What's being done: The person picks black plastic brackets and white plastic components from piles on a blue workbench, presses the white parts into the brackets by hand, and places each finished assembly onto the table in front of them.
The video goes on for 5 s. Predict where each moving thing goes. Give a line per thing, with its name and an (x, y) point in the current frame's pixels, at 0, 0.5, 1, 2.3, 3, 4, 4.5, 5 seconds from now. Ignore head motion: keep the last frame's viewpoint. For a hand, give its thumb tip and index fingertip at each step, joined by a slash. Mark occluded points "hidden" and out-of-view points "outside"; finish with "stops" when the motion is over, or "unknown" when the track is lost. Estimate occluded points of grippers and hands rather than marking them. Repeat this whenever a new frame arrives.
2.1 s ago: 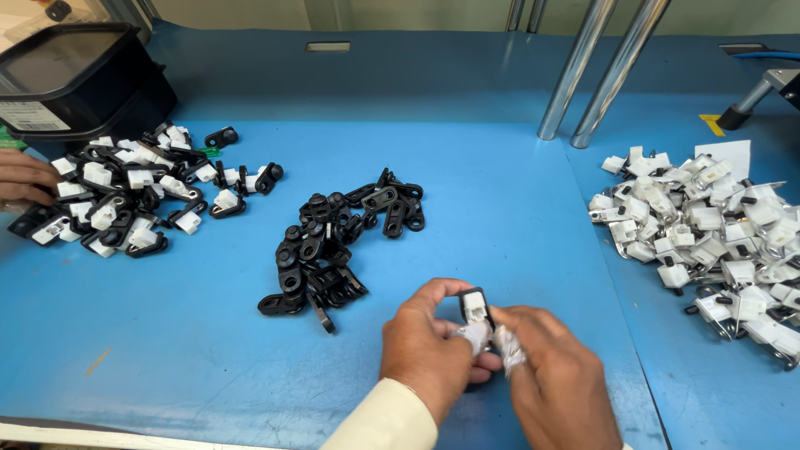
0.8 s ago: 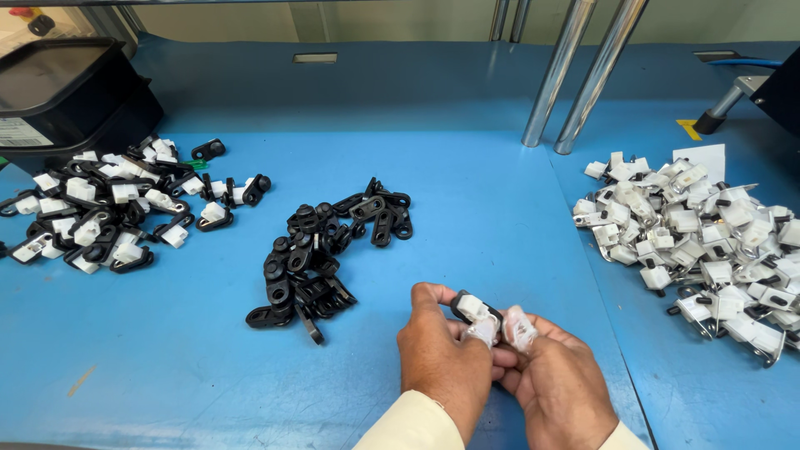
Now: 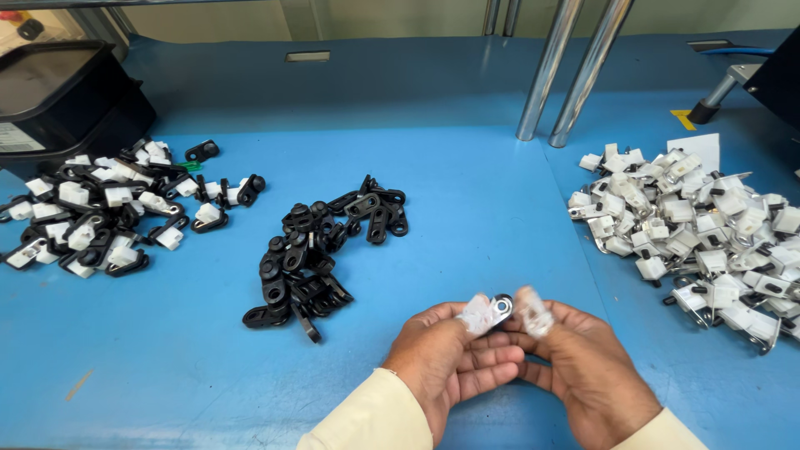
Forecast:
black bracket with white insert assembly: (490, 311) (494, 308) (496, 308) (495, 300) (500, 303) (48, 156) (49, 168) (49, 168)
left hand: (480, 310)/(495, 315) (488, 307)/(488, 295) (486, 312)/(488, 299) (482, 294)/(499, 307) (490, 328)/(477, 276) (71, 183)/(54, 165) (184, 208)/(174, 181) (281, 278)/(293, 252)
right hand: (525, 296)/(508, 318) (532, 299)/(509, 311) (522, 313)/(512, 315) (515, 307)/(503, 315) (523, 298)/(508, 295) (416, 310)/(412, 302) (492, 240)/(493, 225) (566, 162)/(548, 153)

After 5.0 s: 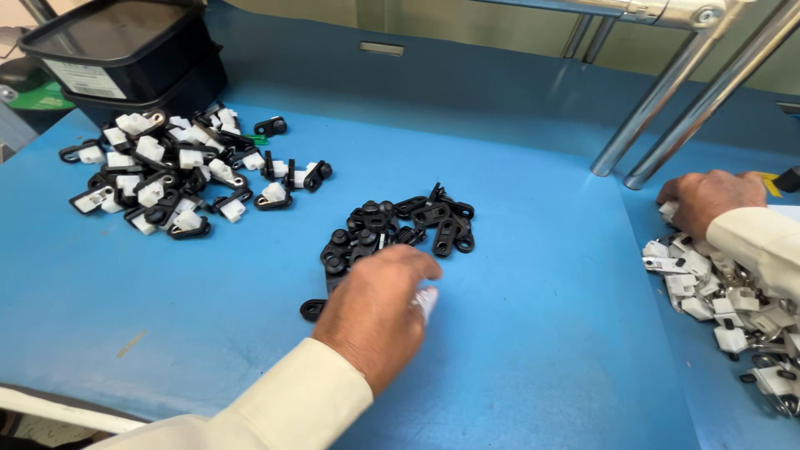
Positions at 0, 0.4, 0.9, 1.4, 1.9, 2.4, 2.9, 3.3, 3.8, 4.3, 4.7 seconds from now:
white plastic component with metal tab: (669, 210) (589, 269) (582, 347) (577, 362) (562, 355) (570, 359) (557, 358) (565, 350) (551, 355) (541, 358) (539, 352)
black plastic bracket: (444, 236) (444, 236) (443, 252) (510, 299) (521, 328) (536, 361) (537, 376) (527, 371) (532, 367) (530, 355) (528, 347)
left hand: (417, 298)/(434, 273) (434, 218)/(448, 203) (475, 238)/(501, 238) (543, 302)/(534, 291) (531, 338)/(541, 328) (576, 351)/(569, 326) (576, 351)/(555, 353) (551, 355)/(546, 347) (555, 357)/(549, 357) (565, 359)/(545, 354) (560, 371)/(554, 359)
right hand: (684, 216)/(661, 202) (580, 277)/(593, 254) (586, 358)/(617, 331) (615, 389)/(613, 351) (586, 372)/(593, 340) (626, 390)/(621, 352) (587, 380)/(595, 337) (610, 383)/(609, 337) (585, 376)/(595, 339) (587, 379)/(581, 335) (586, 382)/(583, 344)

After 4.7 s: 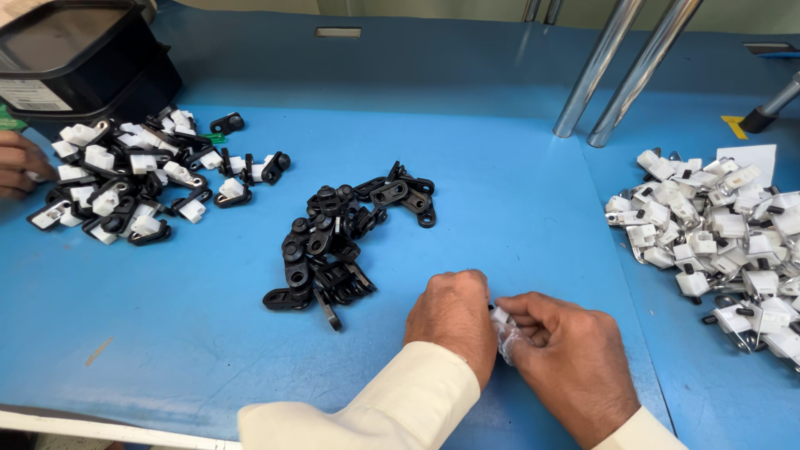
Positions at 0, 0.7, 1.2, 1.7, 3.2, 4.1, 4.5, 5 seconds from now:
white plastic component with metal tab: (500, 316) (522, 324) (526, 321) (522, 320) (528, 316) (531, 299) (553, 277) (575, 295)
black plastic bracket: (491, 312) (508, 331) (514, 326) (517, 324) (528, 340) (520, 309) (544, 287) (569, 302)
left hand: (481, 325)/(477, 315) (503, 357)/(510, 320) (512, 353)/(498, 342) (500, 337)/(500, 331) (509, 339)/(504, 337) (526, 342)/(515, 287) (552, 307)/(539, 264) (571, 329)/(575, 279)
right hand: (507, 333)/(505, 298) (543, 332)/(520, 306) (532, 327)/(521, 306) (544, 323)/(523, 302) (541, 319)/(524, 296) (545, 301)/(535, 290) (577, 301)/(567, 302) (594, 304)/(585, 316)

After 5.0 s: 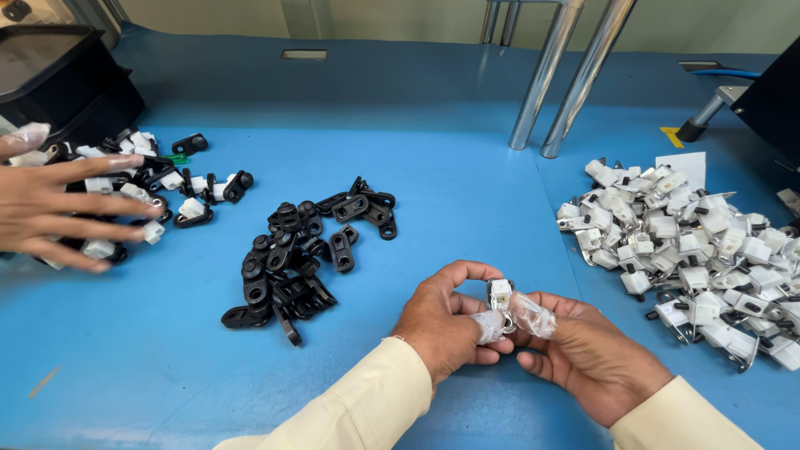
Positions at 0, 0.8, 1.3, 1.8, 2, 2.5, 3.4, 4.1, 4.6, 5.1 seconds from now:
white plastic component with metal tab: (500, 295) (497, 309) (494, 321) (472, 326) (469, 317) (475, 318) (492, 324) (495, 331) (490, 326) (492, 322)
black plastic bracket: (495, 301) (492, 317) (489, 326) (477, 333) (473, 326) (479, 320) (493, 333) (499, 336) (491, 326) (495, 326)
left hand: (493, 326)/(498, 280) (499, 348)/(503, 291) (481, 353)/(489, 309) (473, 356)/(469, 310) (463, 346)/(462, 310) (474, 349)/(469, 306) (486, 318)/(483, 325) (488, 332)/(497, 331) (479, 339)/(485, 321) (484, 323)/(492, 322)
right hand: (517, 302)/(513, 314) (520, 310)/(510, 328) (519, 331)/(504, 333) (508, 355)/(498, 335) (514, 341)/(490, 345) (504, 349)/(490, 341) (523, 338)/(513, 340) (523, 348)/(514, 332) (531, 349)/(514, 319) (516, 341)/(510, 317)

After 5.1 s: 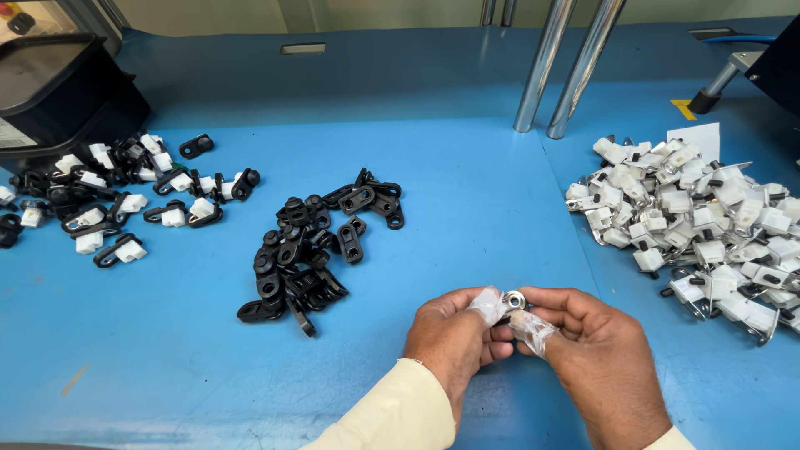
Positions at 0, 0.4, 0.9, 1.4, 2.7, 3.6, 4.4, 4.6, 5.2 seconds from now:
white plastic component with metal tab: (501, 302) (513, 306) (505, 309) (499, 312) (514, 317) (509, 301) (517, 283) (516, 281) (525, 281)
black plastic bracket: (505, 306) (515, 310) (502, 301) (500, 304) (509, 310) (500, 295) (524, 284) (522, 285) (530, 282)
left hand: (493, 303)/(501, 302) (500, 305)/(510, 301) (497, 311)/(499, 296) (482, 327)/(500, 301) (500, 329)/(504, 310) (503, 314)/(499, 294) (503, 284)/(501, 289) (508, 277)/(505, 292) (511, 282)/(501, 284)
right hand: (526, 320)/(520, 297) (533, 325)/(530, 300) (535, 316)/(525, 300) (527, 317)/(515, 312) (543, 308)/(538, 306) (543, 303)/(540, 294) (570, 274)/(553, 278) (568, 270)/(546, 287) (549, 279)/(534, 290)

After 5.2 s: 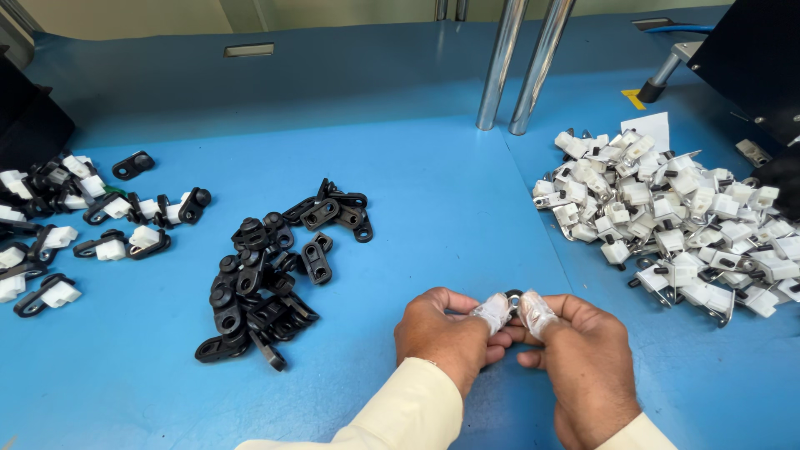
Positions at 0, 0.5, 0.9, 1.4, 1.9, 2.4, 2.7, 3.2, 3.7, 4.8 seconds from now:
white plastic component with metal tab: (505, 306) (507, 305) (511, 310) (495, 321) (510, 328) (508, 328) (513, 335) (525, 344) (538, 356) outside
black plastic bracket: (510, 306) (514, 303) (505, 305) (492, 314) (515, 329) (507, 339) (517, 339) (530, 348) (543, 354) outside
left hand: (490, 310)/(480, 312) (487, 319)/(479, 316) (507, 335)/(488, 298) (495, 340)/(487, 308) (503, 344)/(496, 325) (458, 310)/(480, 333) (497, 342)/(506, 338) (515, 356)/(521, 352) (540, 373)/(532, 362) outside
right hand: (529, 301)/(514, 313) (528, 315)/(517, 311) (536, 309)/(522, 304) (536, 329)/(519, 309) (554, 312)/(528, 322) (548, 321)/(527, 320) (546, 327)/(527, 322) (559, 357)/(555, 330) (573, 366)/(560, 346) (404, 386)/(407, 371)

